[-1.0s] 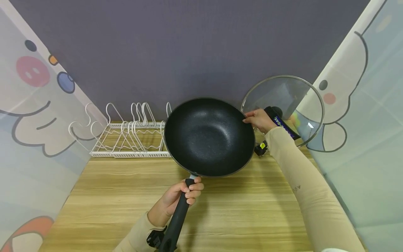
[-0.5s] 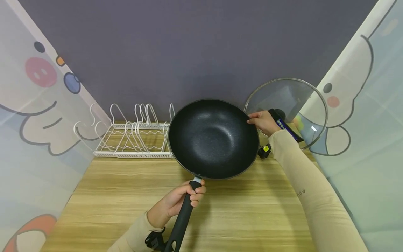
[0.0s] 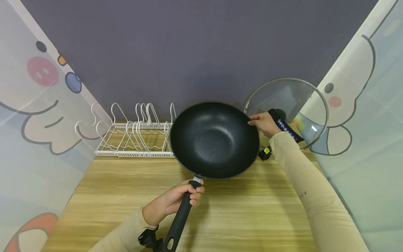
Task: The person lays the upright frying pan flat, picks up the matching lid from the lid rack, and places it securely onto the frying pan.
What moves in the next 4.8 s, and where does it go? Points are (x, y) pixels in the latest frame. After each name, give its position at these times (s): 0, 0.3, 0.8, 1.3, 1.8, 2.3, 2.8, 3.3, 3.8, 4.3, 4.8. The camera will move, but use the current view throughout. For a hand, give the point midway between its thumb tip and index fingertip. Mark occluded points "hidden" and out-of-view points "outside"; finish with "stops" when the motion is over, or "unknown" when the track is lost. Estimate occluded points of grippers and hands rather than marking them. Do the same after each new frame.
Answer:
black frying pan: (215, 141) (215, 144) (217, 147) (218, 148) (219, 151) (218, 154) (216, 156) (217, 158) (217, 159) (217, 162) (217, 166)
left hand: (198, 192) (198, 194) (201, 195) (201, 196) (197, 197) (193, 197) (187, 195) (182, 192) (180, 193) (178, 195) (177, 196)
right hand: (250, 120) (250, 123) (252, 126) (255, 130) (256, 133) (255, 138) (256, 144) (257, 151) (257, 155) (257, 161) (258, 166)

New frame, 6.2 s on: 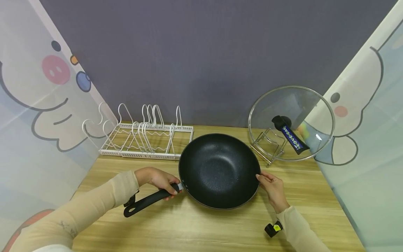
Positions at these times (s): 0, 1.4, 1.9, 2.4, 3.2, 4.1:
left hand: (176, 198) (180, 174) (190, 169) (201, 163) (215, 159) (226, 146)
right hand: (260, 176) (278, 160) (284, 155) (293, 149) (307, 133) (303, 130)

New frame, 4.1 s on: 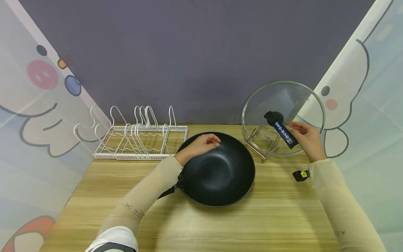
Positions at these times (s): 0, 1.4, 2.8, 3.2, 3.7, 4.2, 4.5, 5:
left hand: (220, 145) (235, 136) (244, 133) (245, 133) (246, 134) (249, 133) stops
right hand: (295, 126) (283, 129) (281, 135) (280, 136) stops

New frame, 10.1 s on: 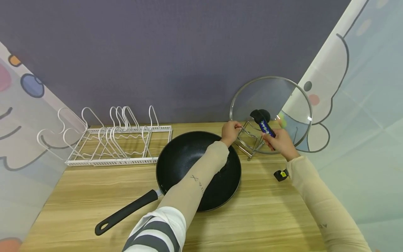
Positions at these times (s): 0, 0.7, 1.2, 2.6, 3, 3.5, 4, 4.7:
glass lid with black and blue handle: (271, 115) (276, 112) (277, 109) (287, 101) (290, 99) (290, 95) (287, 94) (282, 97)
right hand: (266, 138) (269, 137) (270, 136) (278, 130) (280, 128) (280, 126) (278, 123) (275, 123)

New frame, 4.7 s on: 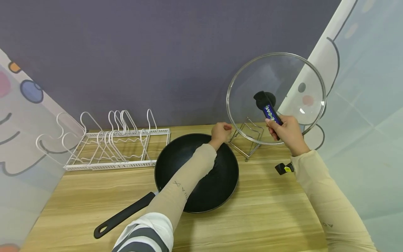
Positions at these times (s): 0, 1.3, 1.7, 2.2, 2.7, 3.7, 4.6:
glass lid with black and blue handle: (276, 99) (276, 106) (275, 108) (273, 110) (271, 112) (265, 115) (261, 118)
left hand: (232, 129) (213, 133) (199, 143) (174, 157) (156, 173) (148, 189) (150, 198)
right hand: (270, 124) (271, 128) (270, 129) (270, 131) (269, 131) (265, 132) (262, 133)

